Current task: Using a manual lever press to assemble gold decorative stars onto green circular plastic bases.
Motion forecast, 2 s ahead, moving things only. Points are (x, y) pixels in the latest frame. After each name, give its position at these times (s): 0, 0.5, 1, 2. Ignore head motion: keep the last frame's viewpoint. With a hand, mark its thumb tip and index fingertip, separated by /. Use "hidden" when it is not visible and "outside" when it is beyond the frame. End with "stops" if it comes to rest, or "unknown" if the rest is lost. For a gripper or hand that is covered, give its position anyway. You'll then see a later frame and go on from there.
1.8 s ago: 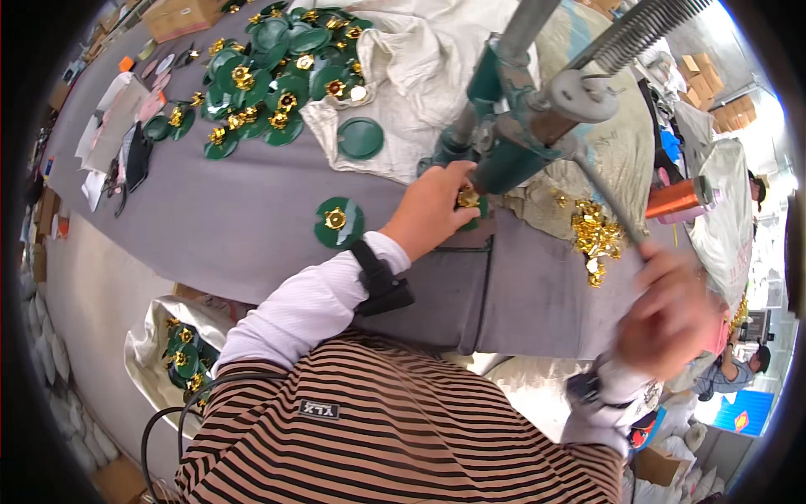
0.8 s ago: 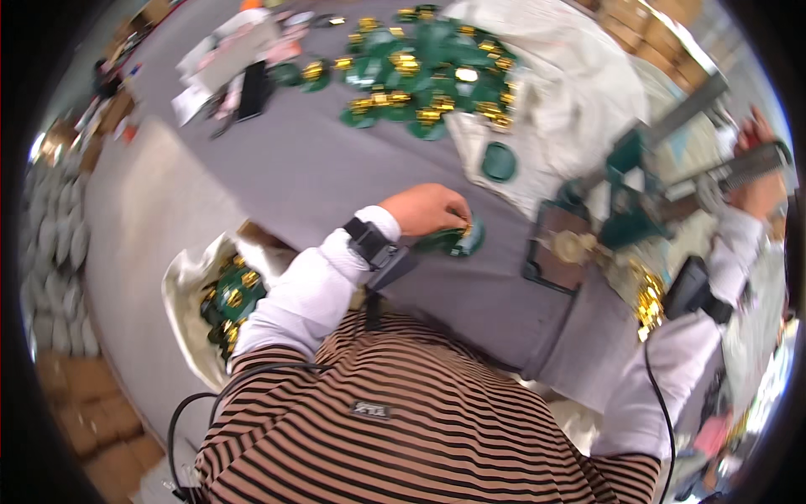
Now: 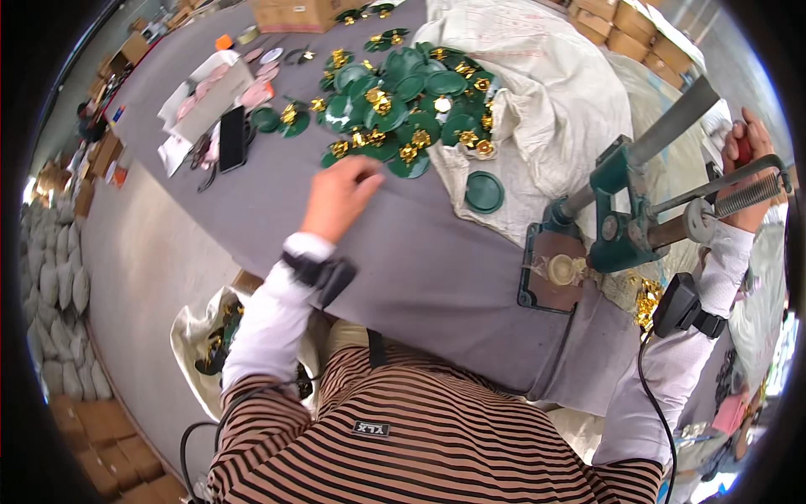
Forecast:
metal press lever with red knob: (718, 183) (715, 182) (681, 210) (715, 189)
green disc with gold star: (408, 160) (446, 159) (559, 266) (547, 269)
left hand: (372, 183)/(367, 169) (442, 171)/(437, 154) (556, 267)/(559, 234) (539, 272)/(550, 222)
right hand: (750, 125)/(739, 105) (750, 123)/(739, 104) (740, 105)/(732, 93) (762, 134)/(746, 108)

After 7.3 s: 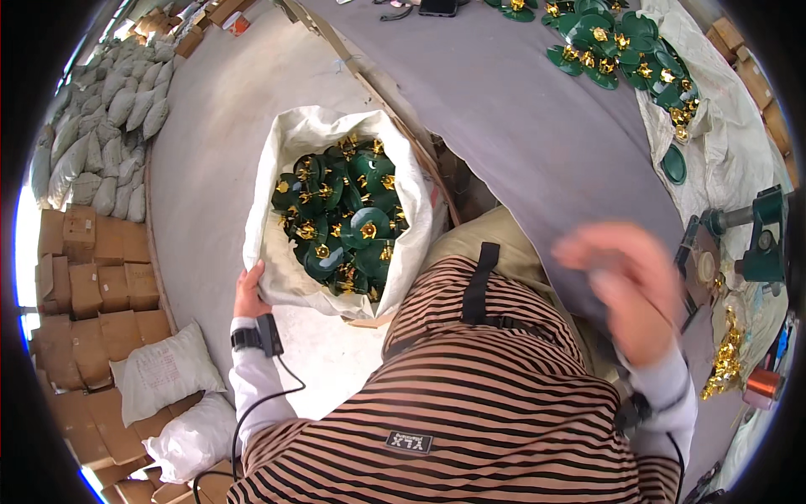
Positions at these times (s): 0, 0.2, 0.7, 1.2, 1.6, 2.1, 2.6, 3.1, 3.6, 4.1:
white woven sack of green discs: (340, 214) (337, 219) (358, 228) (370, 189) (356, 201) (353, 198) (318, 132) stops
left hand: (260, 262)/(266, 259) (248, 287)/(252, 291) (330, 152)/(343, 129) (318, 76)/(312, 68) (378, 329)/(383, 313) (291, 239)/(278, 228) (617, 47)/(608, 19) (609, 31)/(591, 21) (635, 86)/(618, 60) (633, 120)/(641, 114)
right hand: (600, 282)/(583, 232) (432, 204)/(432, 181) (423, 198)/(419, 206) (449, 138)/(442, 144) (432, 160)/(427, 167) (444, 172)/(445, 162) (676, 346)/(680, 334) (646, 369)/(654, 360) (647, 364)/(655, 357) (645, 361)/(652, 355)

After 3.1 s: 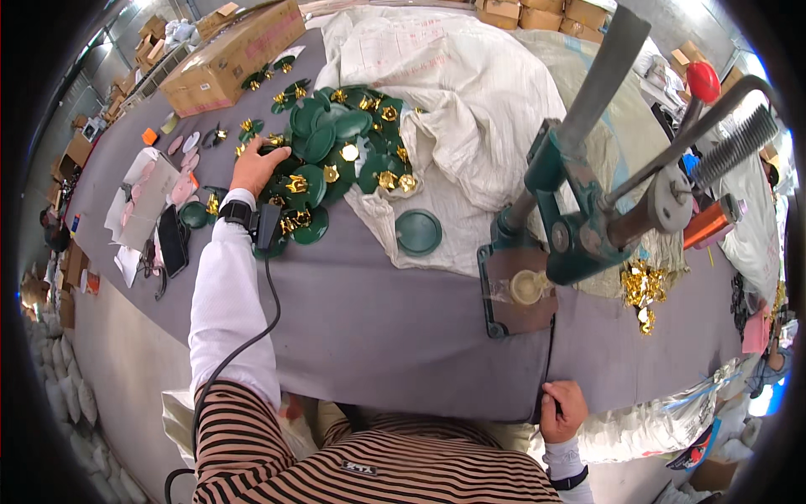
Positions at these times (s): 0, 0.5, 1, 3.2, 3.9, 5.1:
metal press lever with red knob: (686, 123) (686, 123) (686, 123) (692, 213) (690, 187) (662, 158)
green disc with gold star: hidden hidden hidden (519, 284) (523, 278) (402, 326)
green disc with gold star: (307, 223) (307, 223) (307, 223) (307, 223) (307, 223) (525, 273)
left hand: (287, 148)/(275, 147) (325, 202)/(301, 185) (350, 234)/(350, 222) (523, 291)/(514, 266) (528, 286)/(520, 263) (525, 283)/(522, 244)

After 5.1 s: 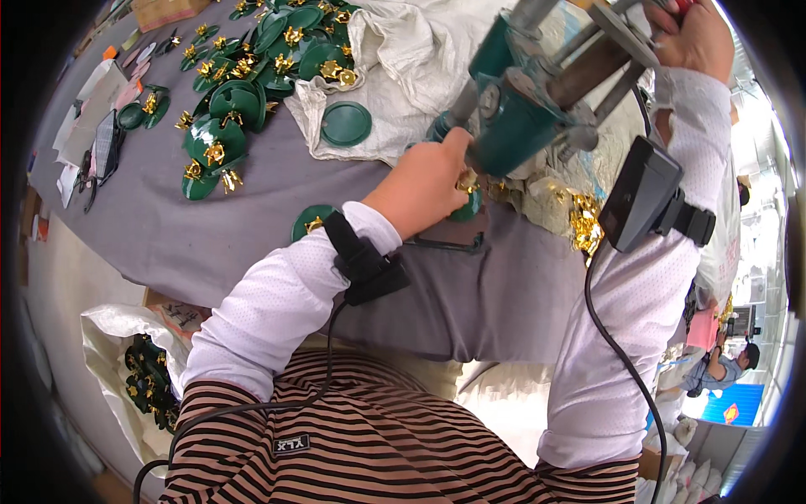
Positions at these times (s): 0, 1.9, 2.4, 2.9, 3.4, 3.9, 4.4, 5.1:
metal press lever with red knob: (632, 76) hidden (611, 59) (613, 108) (601, 210) (642, 76) (638, 83) (604, 73)
green disc with gold star: (219, 147) (219, 147) (376, 191) (461, 193) (449, 192) (342, 216) (321, 220) (321, 220)
green disc with gold star: hidden hidden (215, 155) (215, 155) (215, 155) (215, 155) (301, 148) (454, 190)
left hand: (461, 194)/(462, 150) (178, 241)/(187, 211) (386, 206)/(389, 178) (452, 200)/(451, 173) (455, 196)/(454, 156) (352, 217)/(353, 190) (286, 159)/(286, 133) (441, 184)/(452, 138)

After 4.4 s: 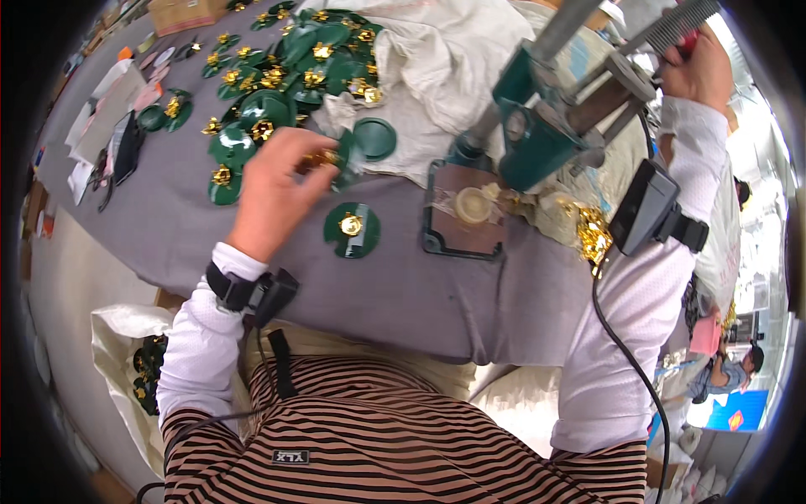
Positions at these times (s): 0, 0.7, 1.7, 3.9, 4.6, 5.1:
metal press lever with red knob: (640, 103) (609, 95) (638, 94) (662, 191) (652, 107) (643, 105)
green disc with gold star: (338, 160) (476, 203) (473, 211) hidden hidden hidden
green disc with gold star: (225, 184) (225, 184) (225, 184) (480, 206) (470, 207) (351, 221)
left hand: (320, 171)/(321, 145) (463, 198)/(473, 155) (469, 206)/(459, 165) (480, 208)/(474, 166) (470, 207)/(467, 160) (265, 139)/(265, 116)
right hand: (685, 13)/outside outside (675, 3)/outside (758, 244)/(738, 244) (699, 25)/(685, 10) (693, 16)/(687, 13)

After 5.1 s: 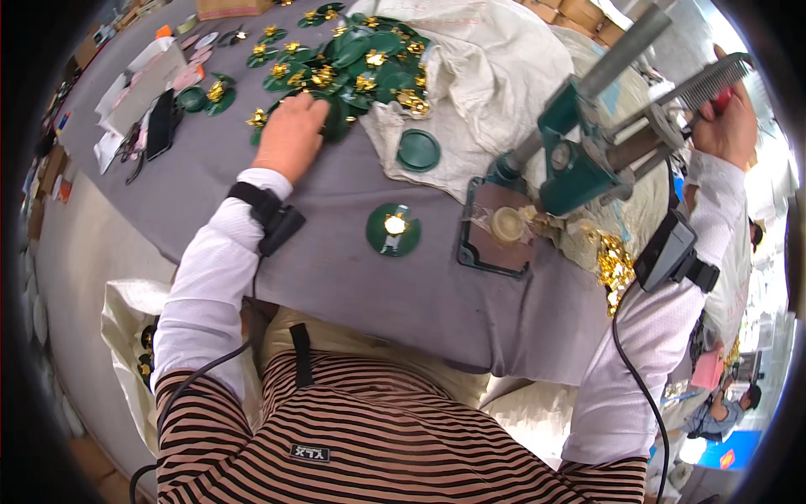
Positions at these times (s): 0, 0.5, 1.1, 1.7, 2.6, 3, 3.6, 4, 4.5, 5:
metal press lever with red knob: (670, 149) (670, 145) (624, 257) (672, 143) (672, 147) (680, 145) (680, 149) (677, 147) (644, 144) (685, 204)
green disc with gold star: (327, 117) (513, 228) (519, 227) (501, 234) hidden hidden hidden hidden hidden hidden
plain notched green disc: (294, 152) (294, 152) (294, 152) (294, 152) (294, 152) (361, 189) (386, 209) stops
green disc with gold star: hidden hidden hidden hidden hidden hidden (326, 186) (393, 186) (510, 232) (514, 225)
left hand: (315, 135)/(319, 113) (504, 230)/(511, 183) (507, 241)/(517, 181) (505, 224)/(499, 192) (238, 197)/(228, 173) (347, 181)/(340, 171) (325, 229)/(324, 214) (389, 191)/(384, 164) (508, 234)/(506, 191) (512, 229)/(506, 183)
right hand: (724, 69)/(718, 65) (731, 75)/(726, 67) (628, 366)/(610, 358) (715, 64)/(706, 53) (719, 68)/(710, 63) (725, 75)/(708, 56) (726, 64)/(721, 72) (727, 71)/(719, 54) (701, 41)/(687, 29) (765, 242)/(747, 244)

